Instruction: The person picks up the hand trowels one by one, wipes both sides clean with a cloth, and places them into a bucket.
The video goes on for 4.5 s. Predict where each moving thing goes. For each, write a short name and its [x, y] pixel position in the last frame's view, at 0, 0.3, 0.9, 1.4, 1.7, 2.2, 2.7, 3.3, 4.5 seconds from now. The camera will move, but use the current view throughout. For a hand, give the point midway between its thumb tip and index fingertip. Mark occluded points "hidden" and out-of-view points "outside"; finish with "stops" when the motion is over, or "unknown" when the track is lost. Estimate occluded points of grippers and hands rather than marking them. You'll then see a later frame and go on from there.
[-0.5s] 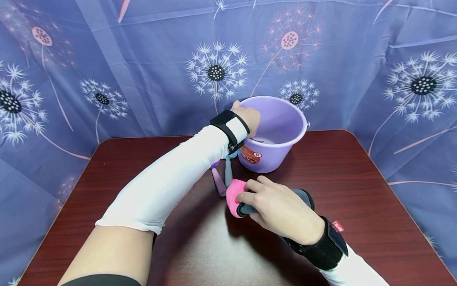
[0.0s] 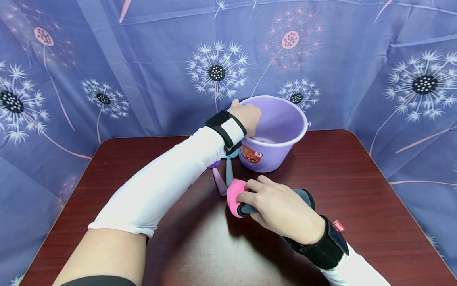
purple trowel with pink handle: [216, 171] [216, 171] [216, 171] [216, 171] [214, 167] [213, 166] [207, 164] [189, 153] [201, 153]
pink and gray cleaning cloth: [240, 200] [240, 200] [240, 200] [242, 195] [242, 194] [243, 194] [242, 194] [243, 192] [235, 180]
left hand: [255, 129] [254, 128] [239, 117] [213, 146] [216, 161] [223, 179] [214, 180] [191, 167] [186, 175]
right hand: [249, 208] [248, 208] [248, 207] [249, 204] [250, 203] [250, 202] [250, 202] [250, 200] [246, 187]

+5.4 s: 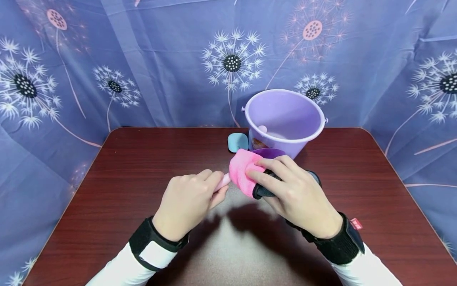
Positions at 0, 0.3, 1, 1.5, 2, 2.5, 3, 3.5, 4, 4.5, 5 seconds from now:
purple trowel with pink handle: [228, 177] [235, 174] [235, 164] [236, 163] [236, 167] [231, 173] [235, 163] [234, 160] stops
pink and gray cleaning cloth: [248, 175] [255, 166] [275, 149] [278, 146] [264, 159] [250, 172] [252, 172] [267, 160] [277, 150] [269, 156] [257, 167]
right hand: [255, 180] [259, 171] [283, 154] [282, 153] [264, 165] [254, 182] [258, 180] [268, 168] [279, 157] [270, 164] [255, 178]

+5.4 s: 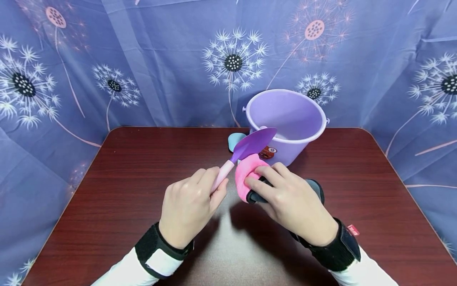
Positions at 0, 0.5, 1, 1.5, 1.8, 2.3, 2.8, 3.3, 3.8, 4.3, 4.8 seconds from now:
purple trowel with pink handle: [236, 156] [237, 159] [238, 161] [238, 160] [237, 160] [241, 166] [236, 176] [230, 179] [236, 173] [241, 165] [239, 162]
pink and gray cleaning cloth: [251, 178] [249, 183] [258, 171] [273, 158] [274, 156] [266, 163] [256, 171] [250, 178] [256, 169] [268, 160] [281, 149]
left hand: [223, 178] [222, 179] [223, 181] [221, 181] [222, 182] [225, 188] [228, 187] [226, 187] [228, 187] [225, 188] [224, 184]
right hand: [254, 188] [255, 192] [263, 179] [279, 164] [280, 163] [270, 169] [258, 179] [257, 185] [260, 175] [272, 164] [287, 155]

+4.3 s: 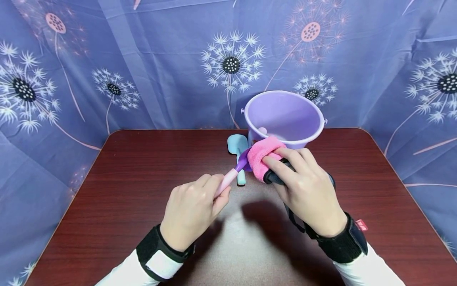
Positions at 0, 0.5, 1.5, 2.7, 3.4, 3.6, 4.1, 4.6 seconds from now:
purple trowel with pink handle: [239, 166] [238, 163] [233, 158] [222, 155] [224, 183] [228, 183] [231, 182] [227, 177]
pink and gray cleaning cloth: [266, 160] [278, 150] [252, 171] [263, 167] [245, 183] [248, 178] [262, 163] [273, 156]
left hand: [224, 189] [222, 185] [220, 179] [210, 173] [222, 188] [221, 190] [219, 188] [212, 185]
right hand: [270, 165] [284, 155] [255, 180] [270, 176] [256, 193] [256, 187] [266, 172] [278, 163]

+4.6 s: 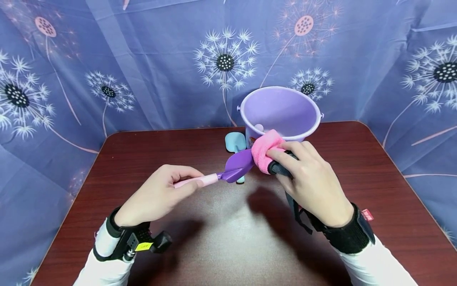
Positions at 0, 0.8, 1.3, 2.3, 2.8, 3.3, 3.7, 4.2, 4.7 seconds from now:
purple trowel with pink handle: [223, 176] [222, 170] [229, 173] [226, 171] [224, 171] [222, 172] [221, 169] [226, 165] [228, 163]
pink and gray cleaning cloth: [269, 153] [268, 154] [259, 162] [252, 168] [264, 158] [272, 152] [271, 152] [261, 162] [251, 172]
left hand: [208, 184] [208, 181] [216, 184] [213, 182] [207, 182] [204, 183] [204, 181] [213, 178] [216, 178]
right hand: [274, 160] [271, 162] [261, 171] [258, 177] [266, 165] [273, 160] [273, 160] [262, 171] [253, 183]

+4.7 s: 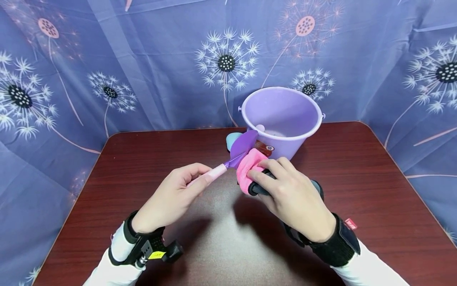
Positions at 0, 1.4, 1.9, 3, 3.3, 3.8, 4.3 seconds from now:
purple trowel with pink handle: [229, 164] [228, 168] [226, 171] [227, 178] [231, 179] [231, 178] [226, 179]
pink and gray cleaning cloth: [252, 172] [248, 175] [256, 167] [267, 157] [261, 162] [251, 172] [245, 179]
left hand: [217, 178] [218, 181] [214, 182] [214, 189] [216, 191] stops
right hand: [254, 184] [255, 182] [260, 173] [269, 165] [263, 169] [253, 182] [250, 188]

